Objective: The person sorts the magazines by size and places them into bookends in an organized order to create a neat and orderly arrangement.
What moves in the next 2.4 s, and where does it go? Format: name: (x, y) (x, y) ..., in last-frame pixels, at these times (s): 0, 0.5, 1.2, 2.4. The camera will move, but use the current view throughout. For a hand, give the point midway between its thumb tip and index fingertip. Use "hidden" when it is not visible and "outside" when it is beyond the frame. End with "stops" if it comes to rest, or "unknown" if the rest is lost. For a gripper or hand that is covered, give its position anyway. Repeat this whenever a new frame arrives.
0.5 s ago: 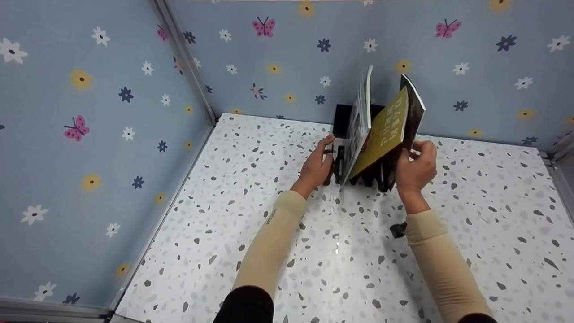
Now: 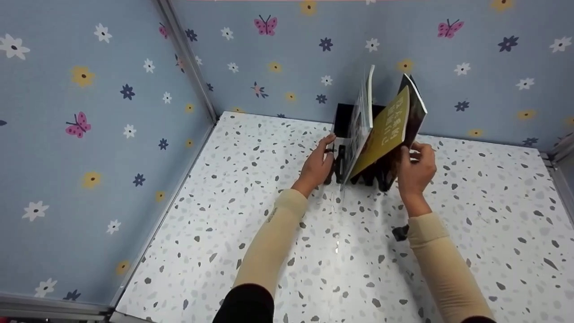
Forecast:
right hand: (401, 142) (409, 131) (409, 129) (408, 141)

